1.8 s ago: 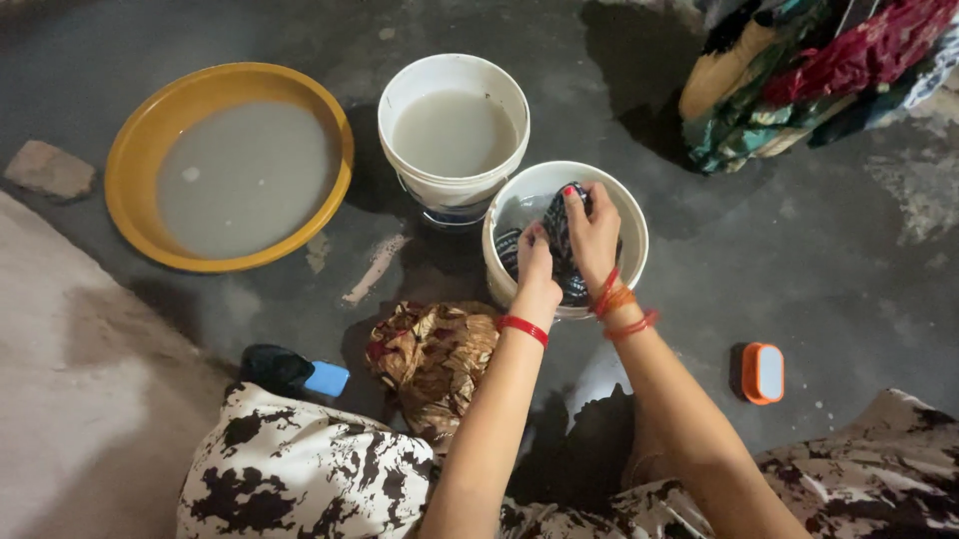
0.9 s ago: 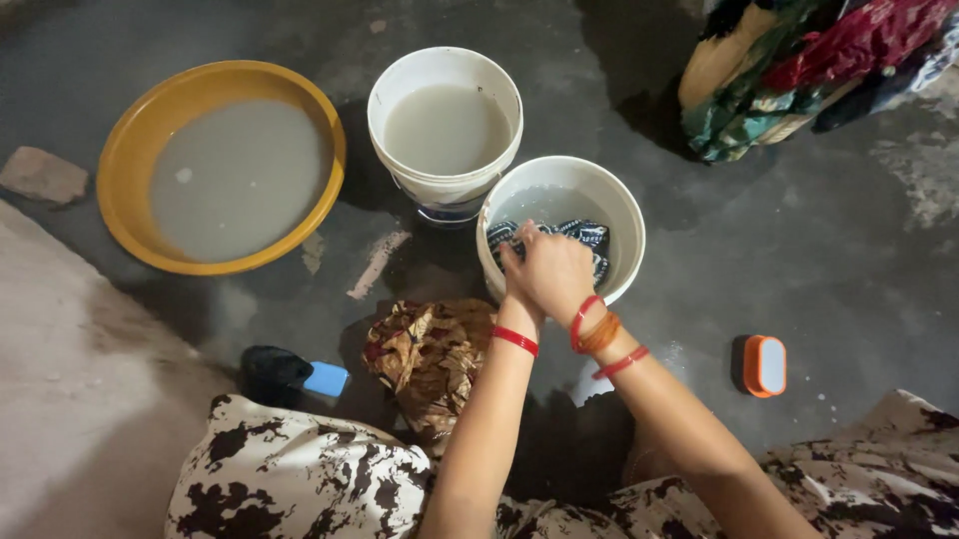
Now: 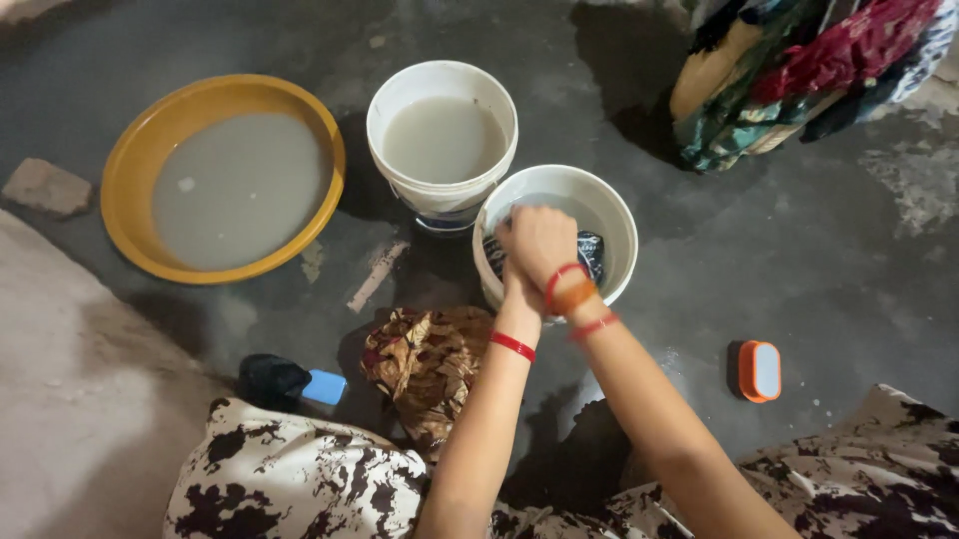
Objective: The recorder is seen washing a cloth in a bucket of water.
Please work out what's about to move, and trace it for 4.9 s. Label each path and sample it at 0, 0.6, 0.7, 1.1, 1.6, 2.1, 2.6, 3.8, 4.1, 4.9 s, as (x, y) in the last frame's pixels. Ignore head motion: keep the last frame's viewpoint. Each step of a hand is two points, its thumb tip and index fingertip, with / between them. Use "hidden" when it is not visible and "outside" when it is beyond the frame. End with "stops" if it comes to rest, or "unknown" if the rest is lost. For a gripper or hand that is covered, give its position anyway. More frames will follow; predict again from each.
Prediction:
navy and white patterned cloth: (581, 252) (561, 253) (574, 250) (533, 271) (571, 257) (553, 252) (531, 267) (554, 253) (537, 261) (537, 263)
left hand: (507, 232)/(537, 229) (511, 239)/(525, 256) (505, 236)/(531, 239) (512, 235)/(539, 232) (507, 237)/(534, 232) (502, 247)/(522, 230) (510, 231)/(541, 224) (486, 257)/(516, 228) (519, 221)/(546, 213) (518, 226)/(546, 219)
right hand: (499, 222)/(518, 227) (485, 262)/(506, 265) (490, 240)/(510, 243) (505, 230)/(523, 237) (496, 217)/(510, 224) (484, 271)/(501, 277) (504, 202)/(522, 213) (485, 267)/(506, 277) (517, 196)/(534, 209) (519, 199)/(535, 213)

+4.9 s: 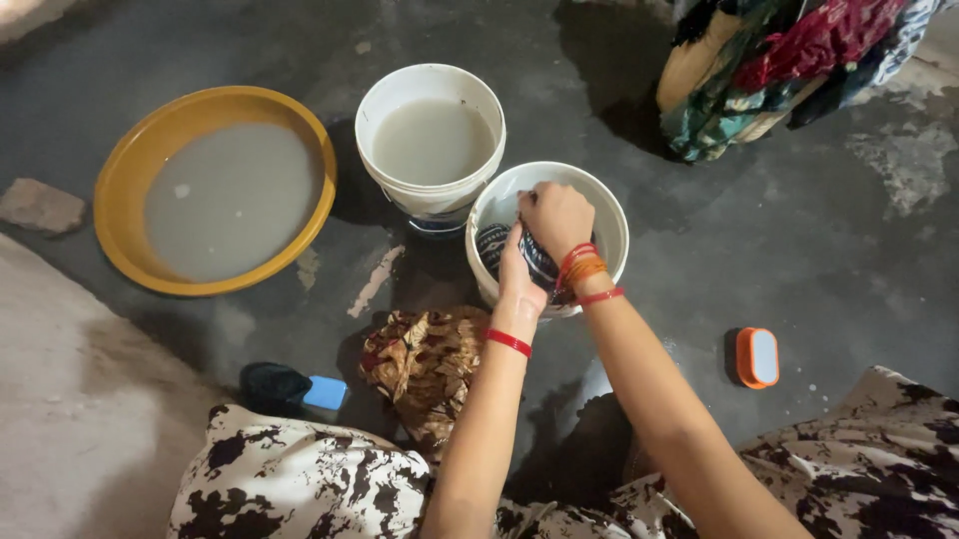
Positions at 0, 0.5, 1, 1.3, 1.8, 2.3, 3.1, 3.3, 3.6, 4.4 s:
navy and white patterned cloth: (535, 260) (564, 239) (530, 269) (549, 233) (529, 269) (490, 244) (589, 248) (536, 262) (558, 243) (560, 242)
left hand: (516, 223)/(543, 216) (505, 232)/(536, 232) (510, 223)/(537, 220) (493, 237)/(523, 230) (507, 225)/(539, 219) (503, 221)/(539, 218) (511, 222)/(543, 225) (516, 221)/(549, 216) (485, 249)/(527, 226) (497, 239)/(528, 225)
right hand: (515, 197)/(531, 210) (494, 248)/(511, 256) (507, 216)/(519, 227) (488, 244)/(508, 256) (505, 216)/(522, 228) (499, 206)/(515, 218) (504, 217)/(521, 227) (520, 200)/(535, 216) (496, 248)/(517, 261) (504, 245)/(525, 260)

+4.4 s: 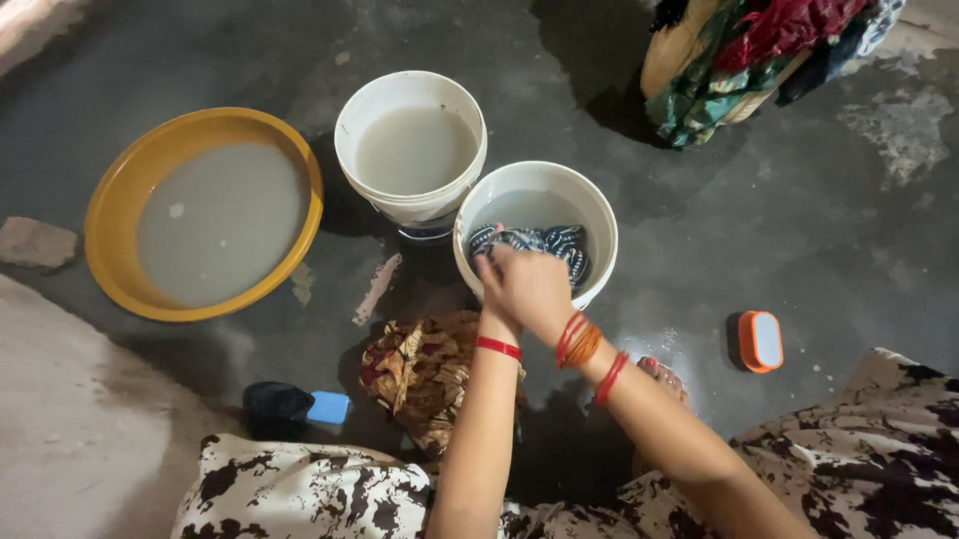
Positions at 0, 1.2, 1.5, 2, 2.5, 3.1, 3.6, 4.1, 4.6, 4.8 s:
navy and white patterned cloth: (539, 244) (570, 252) (517, 266) (571, 250) (509, 253) (515, 243) (512, 250) (511, 264) (507, 256) (504, 251)
left hand: (480, 247)/(509, 230) (490, 226)/(528, 222) (501, 230)/(531, 221) (495, 229)/(526, 223) (447, 217)/(463, 210) (509, 262)/(507, 228) (488, 256)/(485, 243) (473, 229)/(475, 217) (488, 294)/(486, 270) (492, 270)/(488, 258)
right hand: (481, 255)/(504, 266) (484, 220)/(501, 230) (492, 205)/(508, 217) (480, 221)/(501, 233) (535, 233)/(527, 219) (526, 228)/(533, 208) (509, 311)/(496, 264) (518, 223)/(512, 238) (517, 214)/(535, 206) (509, 239)/(510, 225)

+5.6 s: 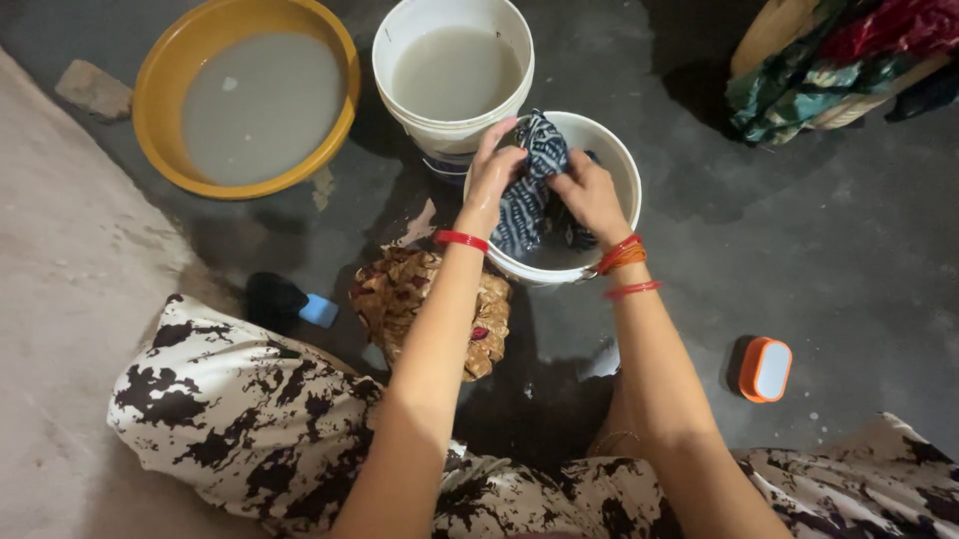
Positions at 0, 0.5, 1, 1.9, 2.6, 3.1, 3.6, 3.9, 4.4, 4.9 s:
navy and white patterned cloth: (533, 183) (573, 179) (553, 176) (566, 178) (569, 157) (592, 76) (554, 110) (570, 163) (554, 156) (561, 190)
left hand: (523, 153)/(519, 120) (575, 181)/(560, 175) (519, 131)/(526, 143) (556, 141)/(540, 95) (576, 169)/(564, 117) outside (534, 33)/outside (541, 183)/(513, 72) (538, 141)/(531, 101) (549, 222)/(539, 150)
right hand: (553, 180)/(564, 170) (625, 140)/(618, 140) (567, 163)/(565, 154) (575, 118)/(578, 108) (588, 123)/(589, 101) (535, 183)/(539, 130) (605, 134)/(618, 105) (598, 124)/(597, 79) (559, 174)/(562, 118) (581, 169)/(587, 141)

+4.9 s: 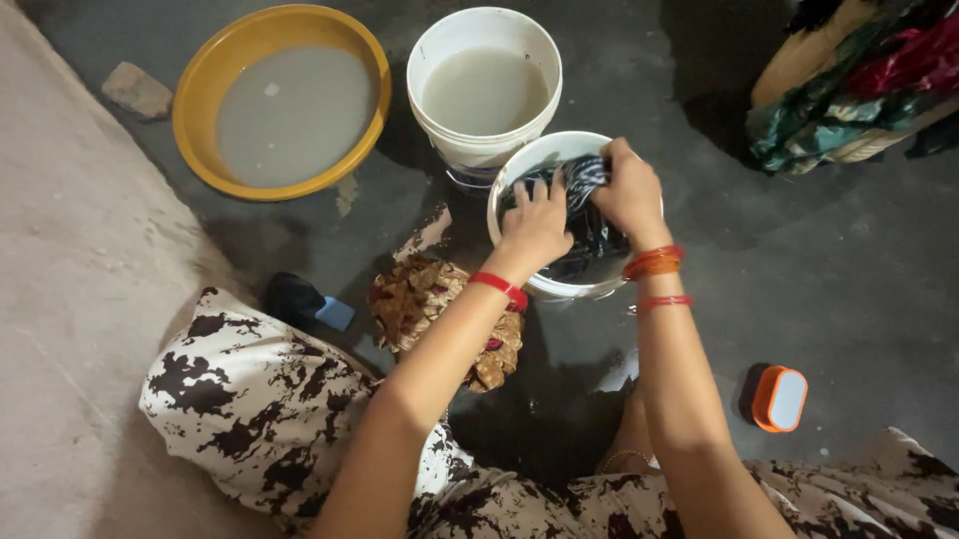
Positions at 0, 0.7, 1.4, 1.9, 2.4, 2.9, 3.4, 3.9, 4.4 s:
navy and white patterned cloth: (577, 202) (561, 200) (627, 176) (534, 199) (572, 204) (565, 200) (564, 206) (582, 219) (575, 233)
left hand: (563, 234)/(557, 162) (544, 231)/(543, 216) (604, 191)/(604, 179) (505, 168)/(533, 161) (565, 191)/(580, 198) (549, 175)/(582, 181) (552, 183)/(580, 191) (567, 211)/(560, 184) (549, 212)/(545, 201)
right hand: (597, 182)/(604, 155) (582, 215)/(584, 212) (678, 136)/(680, 118) (524, 211)/(533, 176) (554, 158)/(583, 167) (537, 154)/(574, 168) (534, 171)/(571, 179) (601, 219)/(608, 181) (586, 210)/(583, 192)

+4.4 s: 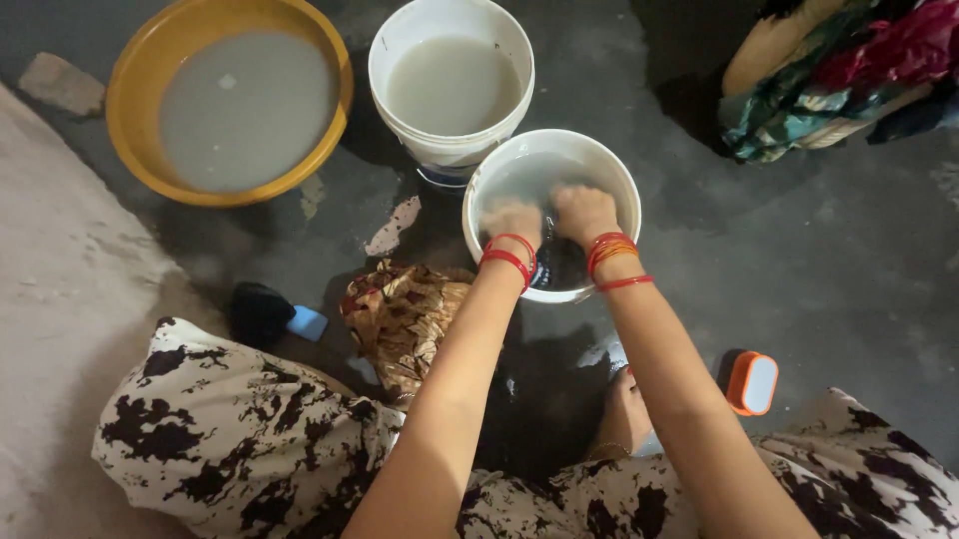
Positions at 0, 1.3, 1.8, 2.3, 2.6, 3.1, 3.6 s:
navy and white patterned cloth: (551, 240) (563, 168) (620, 106) (593, 91) (588, 131) (548, 180) (560, 169)
left hand: (525, 218)/(521, 207) (576, 228)/(511, 142) (529, 140)/(515, 111) (558, 74)/(542, 41) (514, 126)/(501, 95) (460, 128)/(527, 148) (534, 120)/(518, 132)
right hand: (562, 217)/(559, 199) (584, 139)/(584, 95) (766, 111)/(785, 33) (630, 145)/(591, 115) (698, 122)/(635, 82) (623, 133)/(589, 120) (609, 124)/(597, 124)

